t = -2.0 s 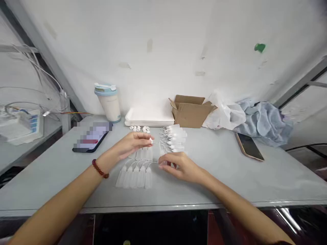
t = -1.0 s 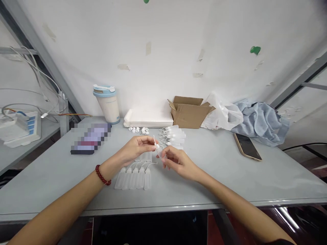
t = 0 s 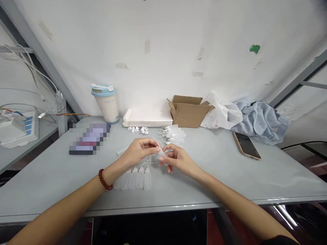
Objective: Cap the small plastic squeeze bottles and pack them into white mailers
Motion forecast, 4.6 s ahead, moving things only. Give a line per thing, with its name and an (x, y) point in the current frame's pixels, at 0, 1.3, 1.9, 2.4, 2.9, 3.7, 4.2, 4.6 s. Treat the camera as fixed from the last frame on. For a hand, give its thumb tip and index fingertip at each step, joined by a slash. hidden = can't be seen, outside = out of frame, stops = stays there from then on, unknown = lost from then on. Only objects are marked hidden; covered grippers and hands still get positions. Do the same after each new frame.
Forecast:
left hand: (161, 149)/(160, 149) (161, 149)/(160, 153) (161, 152)/(161, 152) (160, 150)/(157, 159) (162, 152)/(161, 158) (162, 155)/(156, 166) stops
right hand: (160, 158)/(163, 152) (162, 153)/(160, 156) (165, 150)/(166, 150) (165, 150)/(163, 149) (169, 145)/(166, 151) (166, 150)/(168, 160) (169, 149)/(166, 151) (168, 152)/(163, 152)

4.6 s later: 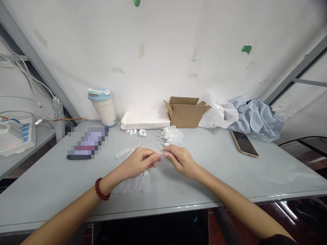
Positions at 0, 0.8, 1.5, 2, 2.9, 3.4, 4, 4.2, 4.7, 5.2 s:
small translucent squeeze bottle: (164, 154) (165, 155) (164, 156) (165, 154) (175, 147) (174, 149) (174, 149) (174, 149) hidden hidden
small white bottle cap: (159, 155) (160, 155) (161, 156) (159, 153) (167, 147) (167, 149) (167, 149) (167, 149) hidden hidden
small translucent squeeze bottle: (146, 182) (146, 182) (146, 182) (146, 182) (146, 182) (146, 182) (155, 175) (157, 165) (158, 160) (158, 161)
small white bottle cap: hidden hidden hidden hidden hidden (131, 133) (148, 143) (150, 148) (153, 152) (154, 151)
left hand: (161, 154)/(154, 167) (160, 158)/(159, 160) (162, 155)/(154, 167) (149, 144)/(148, 147) (130, 137)/(136, 136) (131, 137)/(134, 136) (148, 143)/(149, 142) (151, 145)/(152, 147) (153, 151)/(155, 150) (154, 150)/(156, 148)
right hand: (166, 154)/(161, 154) (165, 147)/(175, 156) (165, 152)/(164, 161) (164, 149)/(165, 155) (173, 149)/(173, 146) (152, 187)/(146, 180) (151, 194)/(153, 184) (154, 179)/(158, 174) (159, 168)/(156, 167) (161, 169)/(156, 169)

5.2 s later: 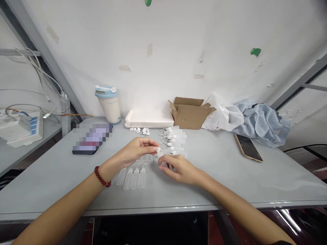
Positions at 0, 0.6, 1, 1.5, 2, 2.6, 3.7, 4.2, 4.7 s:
small translucent squeeze bottle: (162, 160) (163, 159) (162, 156) (167, 152) stops
left hand: (158, 149)/(160, 147) (158, 152)/(159, 149) (158, 150)/(160, 148) (160, 148)/(162, 146) (161, 150)/(161, 155) (162, 150)/(161, 156) (163, 149)/(159, 160) (164, 153)/(160, 158) (163, 148)/(159, 160)
right hand: (164, 168)/(159, 168) (167, 166)/(161, 167) (166, 158)/(164, 162) (170, 147)/(171, 149) (167, 148)/(168, 151) (168, 147)/(168, 151) (167, 154)/(165, 149) (170, 147)/(171, 157) (169, 153)/(164, 149)

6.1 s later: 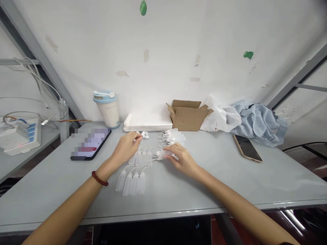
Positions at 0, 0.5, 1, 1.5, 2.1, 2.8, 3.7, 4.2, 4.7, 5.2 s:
small translucent squeeze bottle: (165, 154) (164, 155) (173, 147) (177, 147) (177, 147) (177, 147) hidden hidden hidden hidden
small white bottle cap: (158, 155) (158, 155) (166, 147) (170, 147) (170, 147) (170, 147) hidden hidden hidden hidden
small translucent squeeze bottle: (141, 184) (141, 184) (141, 184) (141, 184) (141, 184) (141, 184) (162, 160) (161, 158) stops
small white bottle cap: hidden hidden hidden hidden (141, 135) (144, 137) (153, 152) (157, 153) stops
left hand: (142, 138)/(144, 139) (143, 141)/(148, 139) (144, 140)/(148, 140) (146, 140)/(149, 141) (143, 137)/(143, 139) (149, 139)/(145, 141) (155, 149)/(157, 150) (157, 154)/(161, 156) (159, 155)/(161, 153) (159, 155)/(161, 157)
right hand: (166, 156)/(162, 151) (167, 156)/(163, 153) (176, 148)/(170, 145) (180, 151)/(181, 151) (183, 156)/(186, 155) (142, 209)/(140, 185) (164, 162)/(160, 164) (167, 164)/(159, 170) (166, 156)/(164, 165) (166, 153)/(164, 162)

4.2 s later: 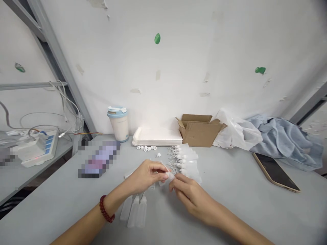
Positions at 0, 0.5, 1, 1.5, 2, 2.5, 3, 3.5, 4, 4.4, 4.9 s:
small translucent squeeze bottle: (172, 179) (173, 177) (174, 177) (177, 178) (179, 179) (176, 177) (178, 178) (176, 177) (178, 179) (178, 179) (192, 160)
small white bottle cap: (168, 174) (168, 173) (169, 173) (172, 176) (172, 177) (170, 175) (171, 177) (170, 176) (172, 179) (171, 178) (183, 159)
left hand: (169, 176)/(172, 177) (170, 176)/(172, 174) (171, 176)/(173, 178) (173, 179)/(175, 180) (174, 179)/(174, 185) (172, 172)/(166, 186) (174, 178)/(170, 189) (173, 172)/(167, 189) (173, 177)/(167, 190) (174, 179)/(171, 185) (158, 160)/(162, 158)
right hand: (179, 189)/(171, 195) (179, 179)/(176, 190) (179, 176)/(177, 186) (175, 176)/(175, 182) (177, 175)/(176, 177) (175, 181)/(173, 174) (177, 179)/(173, 184) (178, 182)/(173, 174) (178, 177)/(179, 187) (179, 173)/(187, 186) (189, 157)/(188, 158)

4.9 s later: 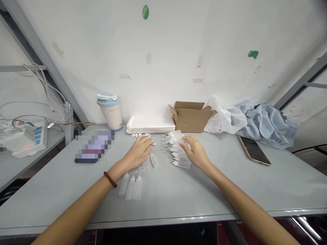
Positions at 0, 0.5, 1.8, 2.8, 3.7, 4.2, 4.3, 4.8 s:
small translucent squeeze bottle: (154, 161) (154, 161) (167, 152) (174, 150) (168, 160) (170, 161) stops
small white bottle cap: (154, 143) (154, 144) (150, 147) (155, 147) (161, 160) stops
left hand: (152, 145)/(155, 144) (154, 149)/(158, 148) (149, 148)/(153, 147) (158, 148)/(158, 147) (163, 156)/(156, 167) (164, 164)/(163, 164) (164, 163)/(163, 163) (165, 159)/(163, 167)
right hand: (180, 141)/(179, 142) (179, 144)/(178, 141) (168, 157)/(163, 155) (172, 150)/(173, 149) (168, 163)/(165, 160) (168, 162)/(167, 159) stops

